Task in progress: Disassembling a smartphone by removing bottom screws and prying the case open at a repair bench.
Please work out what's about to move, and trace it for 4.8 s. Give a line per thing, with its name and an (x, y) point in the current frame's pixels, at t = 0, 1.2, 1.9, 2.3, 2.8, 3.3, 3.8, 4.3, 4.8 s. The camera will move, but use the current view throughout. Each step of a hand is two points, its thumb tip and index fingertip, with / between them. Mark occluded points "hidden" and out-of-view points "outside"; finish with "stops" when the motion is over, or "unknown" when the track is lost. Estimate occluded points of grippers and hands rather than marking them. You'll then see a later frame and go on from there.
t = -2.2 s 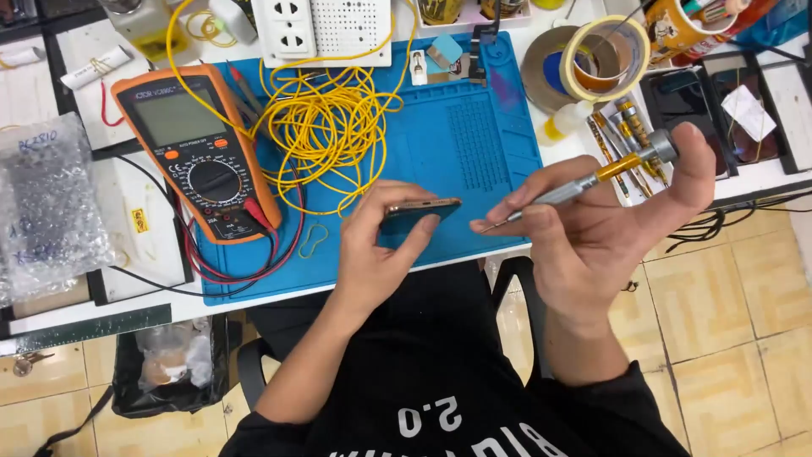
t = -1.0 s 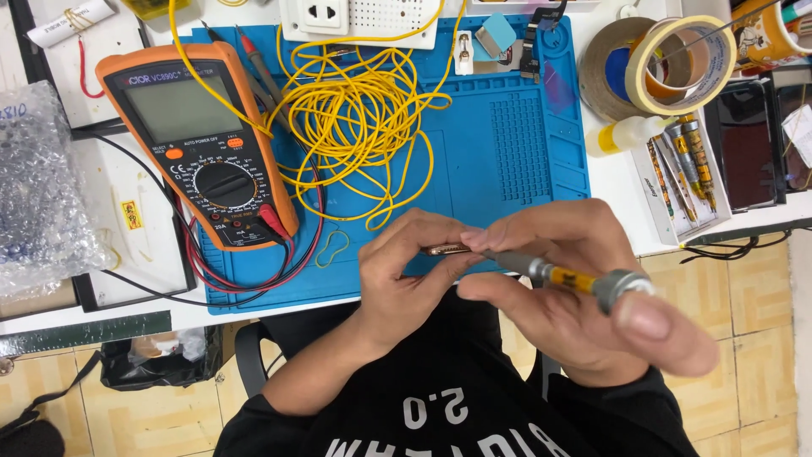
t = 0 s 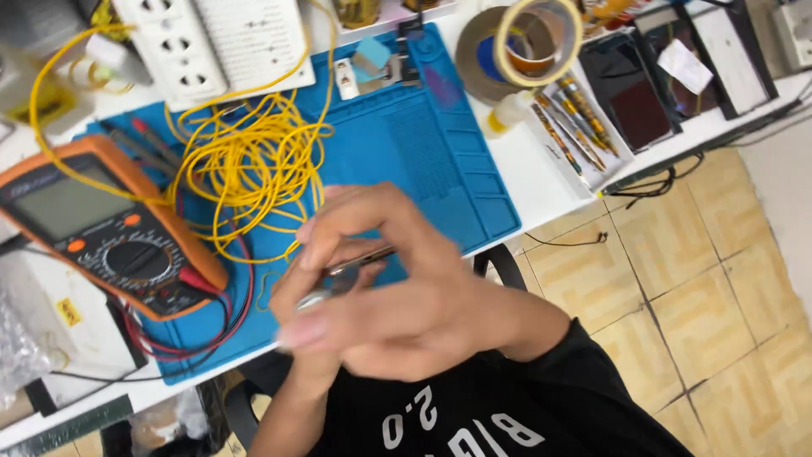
silver and orange precision screwdriver: (327, 289) (387, 229) (378, 240) (373, 243) (447, 180) (442, 196) (402, 254) (386, 258) (392, 246)
left hand: (379, 272)/(370, 273) (383, 260)/(369, 247) (387, 260)/(373, 247) (380, 256)/(369, 250) (389, 263)/(373, 246) (388, 261)/(374, 246) stops
right hand: (338, 346)/(290, 335) (388, 244)/(405, 198) (377, 295)/(409, 223) (356, 284)/(378, 228) (405, 209)/(494, 124) (401, 218)/(471, 168) (378, 246)/(424, 261) (392, 279)/(416, 263) (390, 279)/(425, 237)

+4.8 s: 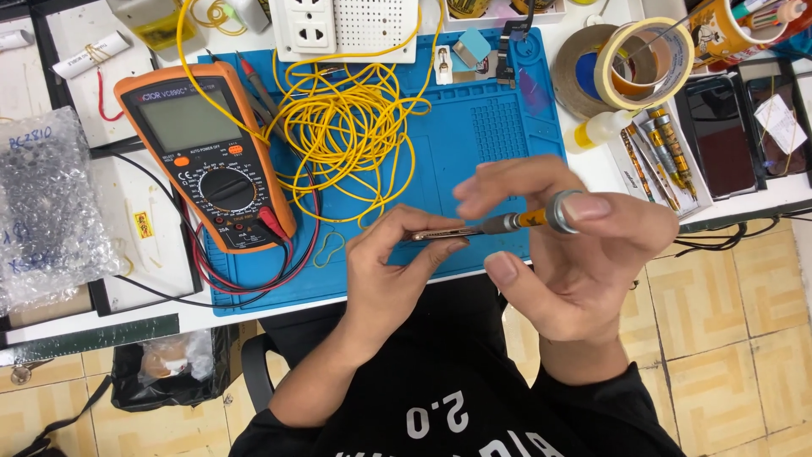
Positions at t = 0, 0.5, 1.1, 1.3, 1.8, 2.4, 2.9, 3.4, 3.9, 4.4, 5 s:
gold smartphone: (445, 234) (448, 236) (447, 237) (447, 235) (449, 235) (449, 234) (435, 235) (426, 236) (414, 225) (445, 231) (439, 226)
silver and orange precision screwdriver: (520, 221) (534, 218) (552, 222) (547, 218) (552, 202) (630, 184) (503, 237) (450, 248) (462, 224) (494, 219) (495, 213)
left hand: (463, 241)/(455, 228) (463, 242)/(456, 227) (463, 243)/(454, 228) (463, 243)/(453, 227) (463, 243)/(455, 228) (462, 245)/(453, 225) (456, 241)/(448, 227) (436, 235)/(431, 227) (419, 229)/(401, 210) unknown
right hand: (494, 256)/(579, 214) (490, 252)/(599, 207) (498, 249)/(614, 214) (493, 230)/(622, 205) (509, 236)/(614, 185) (590, 207)/(655, 107) (474, 236)/(476, 229) (473, 247)/(474, 234) (469, 235)/(467, 212) (465, 217)/(461, 214) (478, 206)/(451, 204)

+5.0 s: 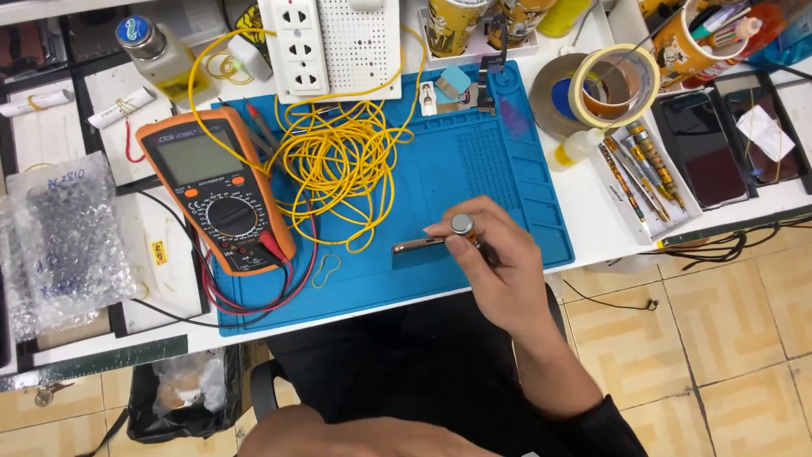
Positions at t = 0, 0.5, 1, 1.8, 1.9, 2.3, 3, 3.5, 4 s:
silver and orange precision screwdriver: (471, 236) (519, 217) (542, 203) (524, 204) (524, 204) (500, 234) (499, 238) (490, 228) (555, 212)
left hand: outside/(389, 405) (434, 257)/(427, 240) (435, 267)/(431, 247) (437, 264)/(432, 247) (438, 265)/(433, 248) (434, 265)/(429, 245) stops
right hand: (454, 230)/(430, 230) (532, 208)/(483, 199) (511, 215)/(554, 174) (485, 212)/(561, 169) (482, 211)/(560, 168) (477, 253)/(532, 204) (472, 269)/(534, 224) (461, 238)/(527, 209) (522, 236)/(530, 164)

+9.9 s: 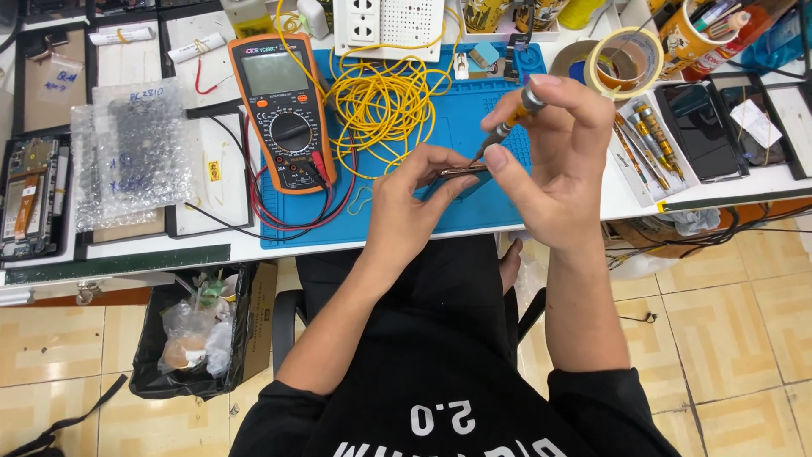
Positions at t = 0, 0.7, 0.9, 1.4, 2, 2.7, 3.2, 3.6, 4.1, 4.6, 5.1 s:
gold smartphone: (459, 175) (457, 175) (462, 175) (459, 176) (463, 178) (443, 178) (470, 174) (474, 178) (474, 182) (479, 182) (463, 165)
silver and orange precision screwdriver: (507, 124) (513, 116) (518, 107) (515, 111) (606, 114) (490, 181) (619, 142) (577, 147) (683, 158) hidden hidden
left hand: (473, 181)/(463, 166) (472, 181)/(463, 164) (473, 180)/(465, 166) (471, 182)/(462, 166) (472, 178)/(457, 156) (468, 179)/(443, 154) (475, 179)/(444, 158) (477, 184)/(453, 167) (476, 189)/(459, 169) (481, 198)/(479, 180) (467, 185)/(472, 174)
right hand: (492, 147)/(537, 92) (483, 148)/(545, 74) (490, 136)/(549, 70) (484, 133)/(537, 72) (552, 130)/(581, 83) (470, 162)/(468, 162) (576, 133)/(582, 148) (560, 139)/(558, 149) (679, 158)/(670, 143) (623, 119)/(625, 112) (460, 122)/(449, 57)

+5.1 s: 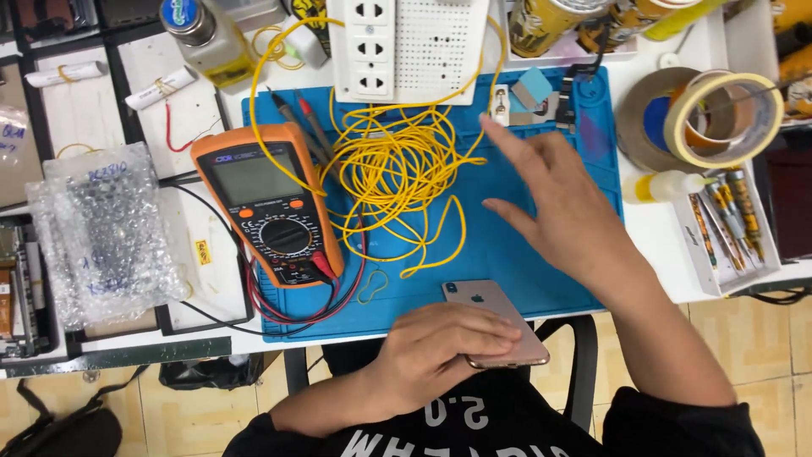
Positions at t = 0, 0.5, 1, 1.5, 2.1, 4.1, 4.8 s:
gold smartphone: (495, 324) (479, 321) (472, 337) (479, 342) (482, 339) (493, 290) (500, 281)
white perforated board with power sockets: (409, 46) (409, 46) (398, 45) (383, 15) (334, 18) (378, 96) (378, 96)
left hand: (499, 354)/(506, 345) (485, 351)/(496, 347) (486, 367)/(487, 365) (488, 368)/(491, 366) (492, 365)/(495, 358) (501, 298)/(494, 278) (538, 282)/(493, 255)
right hand: (493, 206)/(485, 131) (533, 127)/(496, 106) (454, 48)/(479, 11) (440, 18)/outside (399, 27)/outside unknown

